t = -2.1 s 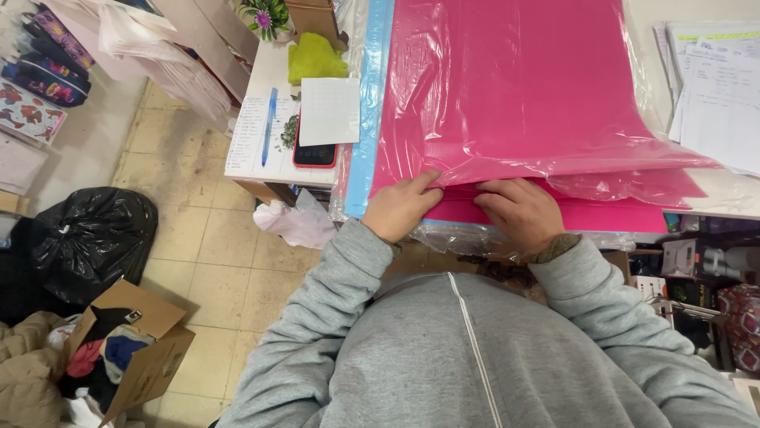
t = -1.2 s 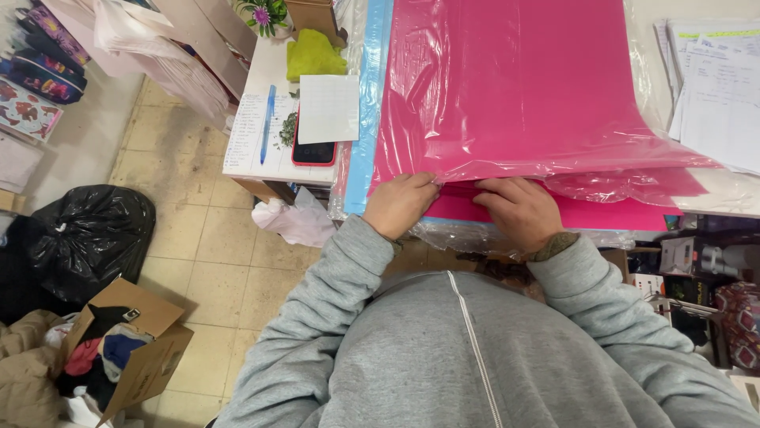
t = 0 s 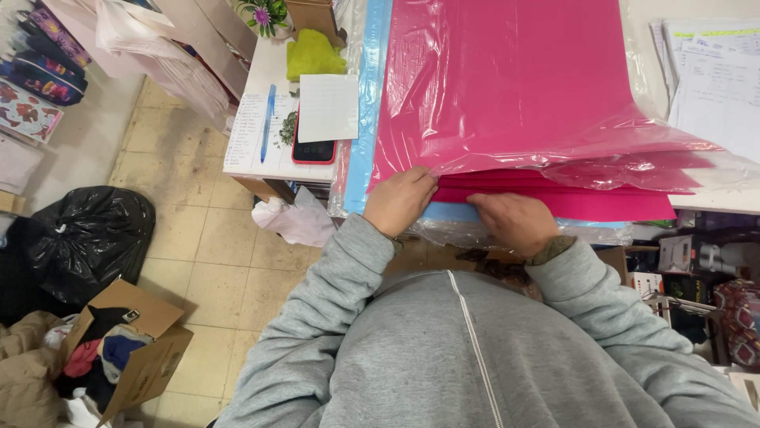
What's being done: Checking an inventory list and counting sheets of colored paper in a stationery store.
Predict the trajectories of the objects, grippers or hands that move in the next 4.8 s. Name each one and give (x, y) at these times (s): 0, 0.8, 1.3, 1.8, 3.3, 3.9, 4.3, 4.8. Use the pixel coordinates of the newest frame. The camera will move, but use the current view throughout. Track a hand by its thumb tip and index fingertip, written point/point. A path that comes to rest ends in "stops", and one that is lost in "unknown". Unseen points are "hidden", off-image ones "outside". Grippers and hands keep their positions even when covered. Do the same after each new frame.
magenta paper pack in clear plastic: (511, 74) (510, 67) (505, 88) stops
left hand: (436, 185)/(431, 182) (441, 201)/(433, 193) (434, 207)/(439, 187) (428, 255)/(429, 248) (290, 211)/(298, 200) (265, 188)/(273, 181) (263, 190)/(274, 182) (204, 197)/(212, 187)
right hand: (480, 211)/(473, 196) (485, 205)/(481, 204) (476, 234)/(475, 232) (443, 263)/(441, 253) (308, 223)/(311, 213) (277, 203)/(283, 195) (273, 197)/(282, 191) (221, 201)/(223, 191)

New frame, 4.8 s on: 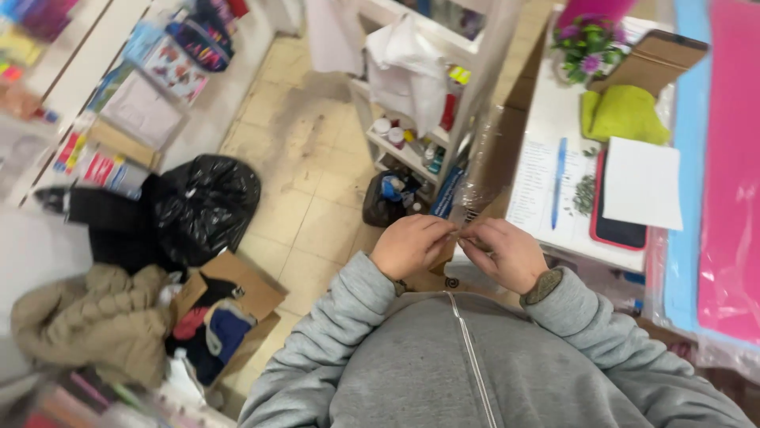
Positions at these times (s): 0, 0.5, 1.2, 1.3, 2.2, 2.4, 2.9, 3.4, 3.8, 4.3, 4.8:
coral red paper pack in clear plastic: outside outside outside outside outside outside outside outside outside outside (115, 421)
left hand: (447, 239)/(453, 228) (328, 352)/(322, 340) outside outside outside outside outside outside outside outside (197, 354)/(184, 355)
right hand: (463, 247)/(465, 236) (339, 336)/(334, 328) outside outside outside outside outside outside (184, 414)/(184, 408) (201, 408)/(189, 401) (239, 354)/(218, 351)

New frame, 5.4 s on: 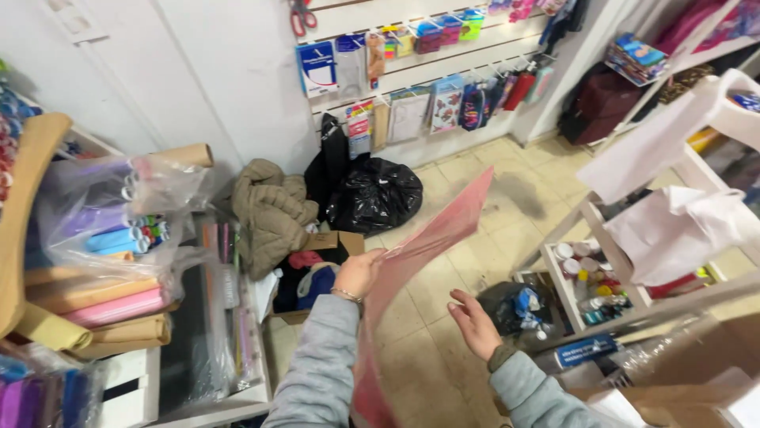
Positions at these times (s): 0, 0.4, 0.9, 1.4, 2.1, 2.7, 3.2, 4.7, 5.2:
coral red paper pack in clear plastic: (398, 273) (391, 298) (398, 307) (433, 287) (532, 342) outside outside outside outside
left hand: (380, 260)/(385, 251) (346, 272)/(356, 263) (306, 271)/(313, 264) (388, 310)/(398, 328) (449, 231)/(451, 227) (735, 360)/(748, 332) outside outside outside
right hand: (451, 306)/(450, 292) (579, 300)/(523, 306) (521, 291)/(521, 289) (420, 317)/(433, 321) outside outside outside outside outside

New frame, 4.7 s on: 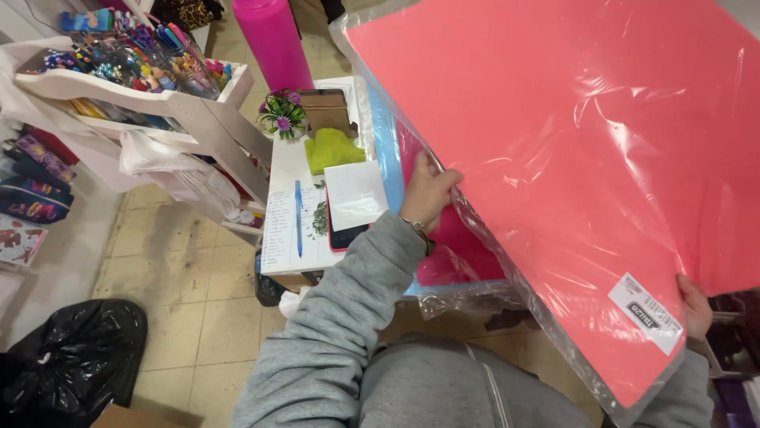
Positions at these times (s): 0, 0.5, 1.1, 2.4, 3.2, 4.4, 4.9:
coral red paper pack in clear plastic: (582, 137) (537, 158) (553, 185) (562, 190) (587, 143) (534, 201) (505, 169)
left hand: (457, 177)/(441, 151) (445, 183)/(441, 163) (563, 259)/(546, 266) (431, 248)/(426, 245) (410, 253)/(403, 233) (441, 292)/(447, 288) (461, 290)/(474, 287)
right hand: (666, 292)/(673, 279) outside/(749, 180) (743, 182)/(698, 167) (696, 228)/(701, 224) (690, 214)/(696, 203) unknown

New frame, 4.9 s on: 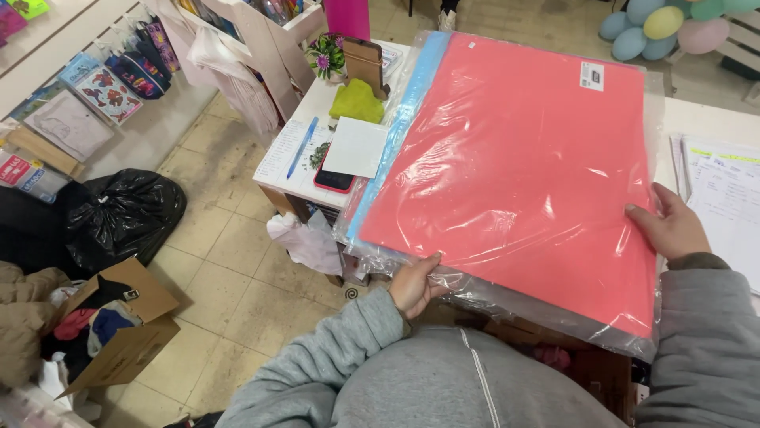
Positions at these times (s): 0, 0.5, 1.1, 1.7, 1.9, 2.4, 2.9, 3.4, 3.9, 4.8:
coral red paper pack in clear plastic: (528, 166) (518, 160) (519, 159) (506, 167) (508, 162) (511, 165) (515, 162) (514, 159) (515, 161) (513, 165)
left hand: (436, 256)/(450, 260) (434, 252)/(434, 256) (451, 280)/(459, 280) (418, 264)/(421, 248) (402, 256)/(401, 247) (380, 248)/(390, 230) (380, 242)/(388, 235) (397, 248)/(398, 238) (402, 236)/(403, 232) (414, 252)/(416, 247)
right hand: (632, 214)/(657, 189) (512, 309)/(508, 260) (496, 307)/(491, 268) (492, 265)/(486, 254) (482, 260)/(474, 253) (442, 270)/(436, 245) (442, 264)/(442, 246) (452, 267)/(447, 245) (458, 265)/(444, 251) (452, 265)/(448, 251)

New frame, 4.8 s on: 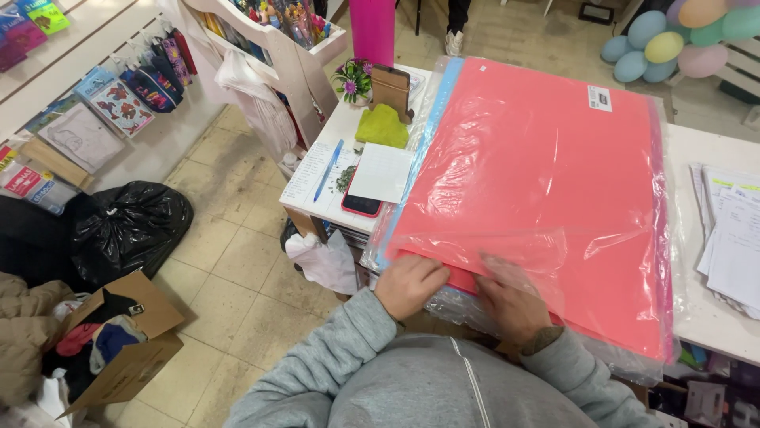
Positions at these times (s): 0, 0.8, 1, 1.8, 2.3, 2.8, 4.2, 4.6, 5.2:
left hand: (445, 272)/(445, 267) (445, 273)/(451, 259) (445, 267)/(450, 259) (456, 264)/(458, 258) (445, 267)/(447, 260) (440, 265)/(444, 259) (451, 262)/(456, 254) stops
right hand: (479, 285)/(475, 270) (498, 276)/(497, 260) (496, 278)/(496, 261) (490, 281)/(490, 267) (501, 252)/(510, 252) (502, 260)/(504, 256) (505, 260)/(505, 249) (509, 257)/(506, 249) (494, 264)/(498, 250)

